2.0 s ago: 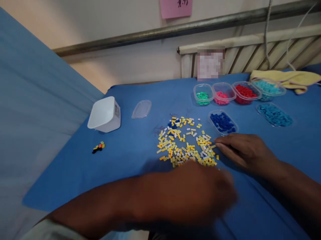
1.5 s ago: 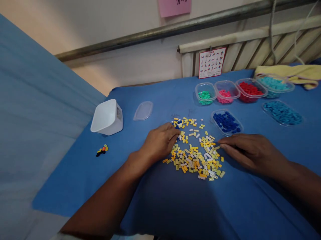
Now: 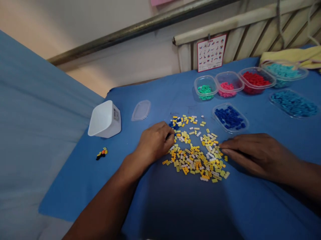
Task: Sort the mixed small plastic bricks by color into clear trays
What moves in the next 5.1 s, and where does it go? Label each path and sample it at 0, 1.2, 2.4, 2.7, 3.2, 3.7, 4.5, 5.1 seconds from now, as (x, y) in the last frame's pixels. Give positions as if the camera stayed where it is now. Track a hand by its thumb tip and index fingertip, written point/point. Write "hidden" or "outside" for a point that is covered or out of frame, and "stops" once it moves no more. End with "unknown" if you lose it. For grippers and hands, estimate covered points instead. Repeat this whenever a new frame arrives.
left hand: (170, 135)/(172, 137) (223, 122)/(223, 123) (167, 116)/(170, 115) (170, 124)/(171, 124) (171, 128)/(174, 128) (172, 124)/(173, 125) (210, 109)/(214, 107) (212, 98)/(216, 97)
right hand: (225, 154)/(219, 150) (222, 158)/(219, 157) (224, 156)/(218, 156) (226, 155)/(218, 154) (226, 155)/(218, 152) stops

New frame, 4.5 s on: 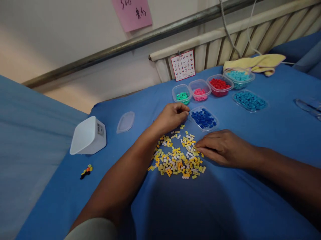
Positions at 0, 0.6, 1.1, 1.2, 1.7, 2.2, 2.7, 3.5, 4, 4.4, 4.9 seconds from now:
left hand: (187, 115)/(190, 113) (187, 105)/(191, 103) (160, 129)/(166, 127) (160, 130)/(169, 127) (160, 130)/(163, 129) (158, 128)/(164, 126) (160, 129)/(163, 130) (190, 124)/(188, 126) (198, 108)/(201, 106) (174, 111)/(175, 110) (155, 129)/(160, 128)

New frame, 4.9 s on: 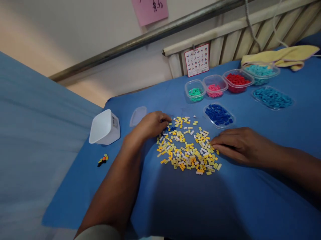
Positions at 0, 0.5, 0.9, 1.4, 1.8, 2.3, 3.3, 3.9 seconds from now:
left hand: (166, 123)/(171, 122) (164, 124)/(166, 123) (208, 136)/(202, 135) (206, 131)/(204, 129) (165, 123)/(167, 122) (164, 127)/(169, 127) (221, 140)/(214, 138) (179, 113)/(178, 114)
right hand: (216, 148)/(210, 148) (216, 148)/(210, 147) (215, 141)/(211, 137) (227, 127)/(222, 126) (228, 124)/(223, 122) (243, 111)/(238, 109) (219, 143)/(213, 141) (235, 115)/(232, 114)

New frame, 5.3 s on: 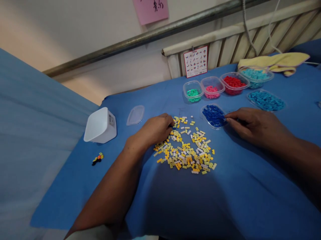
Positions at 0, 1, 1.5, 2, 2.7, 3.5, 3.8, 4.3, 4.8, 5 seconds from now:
left hand: (170, 128)/(173, 127) (218, 143)/(209, 137) (210, 137)/(205, 133) (211, 136)/(206, 134) (170, 118)/(172, 118) (177, 123)/(177, 125) (174, 128)/(179, 129) (177, 129)/(179, 129) (213, 140)/(210, 131) (201, 126)/(201, 120)
right hand: (228, 121)/(223, 119) (213, 144)/(209, 143) (228, 112)/(221, 112) (218, 136)/(213, 135) (236, 112)/(232, 111) (228, 120)/(226, 122) (223, 127)/(219, 129) (218, 134)/(215, 136) (212, 141)/(207, 139) (215, 134)/(211, 133)

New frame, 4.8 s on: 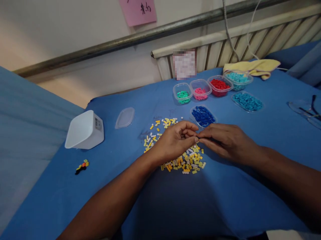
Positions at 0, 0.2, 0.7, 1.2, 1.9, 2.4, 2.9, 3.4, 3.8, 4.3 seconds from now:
clear shallow tray of dark blue bricks: (204, 117) (204, 117) (204, 117) (204, 117) (204, 117) (204, 117) (204, 117) (217, 109) (230, 105) (228, 106)
clear shallow tray of teal bricks: (247, 102) (247, 102) (247, 102) (247, 102) (247, 102) (247, 102) (247, 102) (247, 102) (247, 102) (251, 96)
left hand: (202, 142)/(199, 133) (190, 128)/(191, 122) (155, 113)/(156, 118) (156, 112)/(156, 120) (149, 104)/(167, 107) (158, 111)/(170, 116) (163, 115)/(170, 120) (162, 114)/(169, 118) stops
right hand: (201, 142)/(196, 140) (204, 135)/(201, 134) (198, 106)/(197, 105) (202, 105)/(197, 103) (249, 160)/(247, 147) (250, 157)/(246, 147) (207, 128)/(221, 113) (210, 115)/(225, 104) (221, 111)/(236, 102) (245, 102)/(262, 90)

